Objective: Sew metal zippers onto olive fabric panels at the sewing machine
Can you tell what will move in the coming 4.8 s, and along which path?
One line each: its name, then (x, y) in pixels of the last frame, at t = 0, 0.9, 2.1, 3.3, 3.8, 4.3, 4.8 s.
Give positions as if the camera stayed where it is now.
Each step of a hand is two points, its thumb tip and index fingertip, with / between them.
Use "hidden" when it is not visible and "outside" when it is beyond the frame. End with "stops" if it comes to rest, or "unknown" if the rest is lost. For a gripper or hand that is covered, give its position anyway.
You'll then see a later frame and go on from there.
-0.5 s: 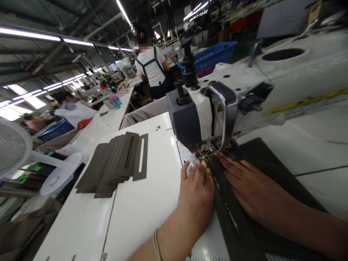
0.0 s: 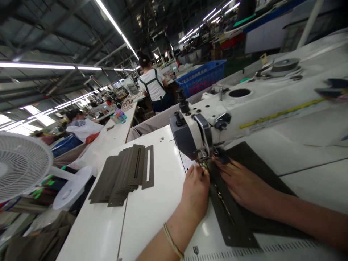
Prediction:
olive fabric panel with metal zipper: (253, 188) (256, 189) (241, 165) (243, 163) (241, 163) (241, 165) (240, 167)
slotted olive strip: (224, 202) (219, 190) (210, 170) (217, 173) (216, 172) (215, 172) (211, 174)
left hand: (207, 176)/(209, 173) (217, 198)/(218, 191) (203, 179)/(208, 173) (210, 179)/(212, 178) (211, 180)/(212, 179) (210, 180)/(213, 179) (211, 194)/(211, 180)
right hand: (221, 177)/(207, 165) (247, 237)/(226, 228) (224, 188)/(212, 188) (217, 158)/(218, 161) (215, 161)/(216, 162) unknown

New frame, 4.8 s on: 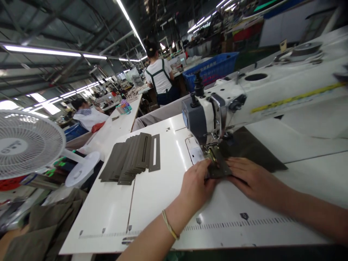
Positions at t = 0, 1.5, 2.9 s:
olive fabric panel with metal zipper: (246, 152) (242, 144) (241, 140)
slotted olive strip: (216, 158) (211, 153) (210, 151)
left hand: (214, 176)/(215, 163) (212, 167)/(212, 164) (206, 157)/(207, 158)
right hand: (229, 175)/(216, 168) (224, 162)/(214, 155) (217, 152)/(215, 154)

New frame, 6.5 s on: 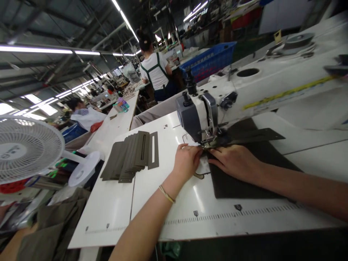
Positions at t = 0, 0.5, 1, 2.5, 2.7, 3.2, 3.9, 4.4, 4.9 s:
olive fabric panel with metal zipper: (250, 165) (250, 165) (246, 166) (247, 163) (245, 163) (219, 181) (230, 173) (253, 160) (255, 173)
slotted olive strip: (245, 138) (241, 139) (241, 134) (240, 132) (239, 133) (216, 175) (229, 152) (228, 168) (227, 179)
left hand: (200, 151)/(203, 151) (204, 157)/(206, 155) (204, 152)/(206, 154) (202, 151)/(203, 154) (202, 150)/(203, 152) (205, 176)/(208, 167) (216, 155)/(220, 155) (214, 175)/(217, 179) (206, 166)/(210, 165)
right hand: (210, 157)/(210, 152) (215, 158)/(210, 158) (215, 152)/(207, 148) (212, 150)/(204, 147) (217, 148)/(209, 142) (242, 192)/(229, 190) (221, 205)/(206, 197) (250, 154)/(241, 151) (260, 137)/(248, 141)

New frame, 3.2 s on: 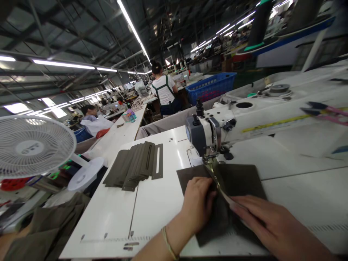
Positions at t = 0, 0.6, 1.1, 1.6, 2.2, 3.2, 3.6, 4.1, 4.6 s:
olive fabric panel with metal zipper: (223, 196) (233, 187) (255, 179) (258, 194) (261, 194) (259, 194) (253, 185) stops
slotted olive strip: (220, 190) (232, 168) (231, 185) (231, 197) (232, 200) (231, 203) (226, 191) stops
left hand: (210, 190)/(212, 182) (221, 170)/(224, 171) (218, 188)/(221, 194) (211, 182)/(214, 181) (212, 179)/(213, 182) (214, 173)/(217, 173) (210, 172)/(214, 170) (206, 178)/(215, 173) (210, 180)/(217, 177)
right hand: (245, 206)/(233, 205) (226, 214)/(211, 206) (252, 174)/(244, 170) (261, 158)/(250, 162) (247, 153)/(250, 156) (224, 174)/(215, 167) (223, 170)/(212, 165) (229, 214)/(223, 202) (246, 212)/(227, 199)

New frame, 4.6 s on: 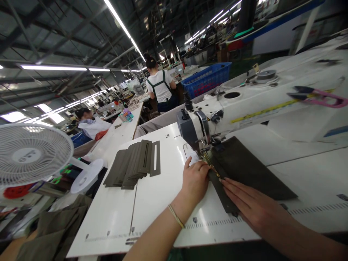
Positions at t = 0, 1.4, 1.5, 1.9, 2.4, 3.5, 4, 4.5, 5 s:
olive fabric panel with metal zipper: (245, 173) (239, 171) (239, 170) (241, 168) (241, 168) (231, 158) (229, 157) (231, 156) (227, 150)
slotted olive strip: (219, 183) (220, 183) (220, 181) (217, 179) (219, 179) (213, 166) (212, 166) (212, 164) (212, 157)
left hand: (206, 172)/(212, 169) (209, 171)/(212, 168) (209, 171)/(211, 168) (210, 179)/(214, 172) (211, 178)/(214, 174) (202, 167)/(206, 164) (203, 167)/(206, 163) (206, 167)/(210, 165) (208, 174)/(207, 166)
right hand: (239, 201)/(221, 190) (217, 172)/(209, 160) (217, 173)/(209, 162) (224, 195)/(217, 190) (222, 180)/(212, 175) (210, 157)/(207, 158) (209, 154)/(210, 158) (210, 149)/(211, 154) (212, 165)/(208, 169)

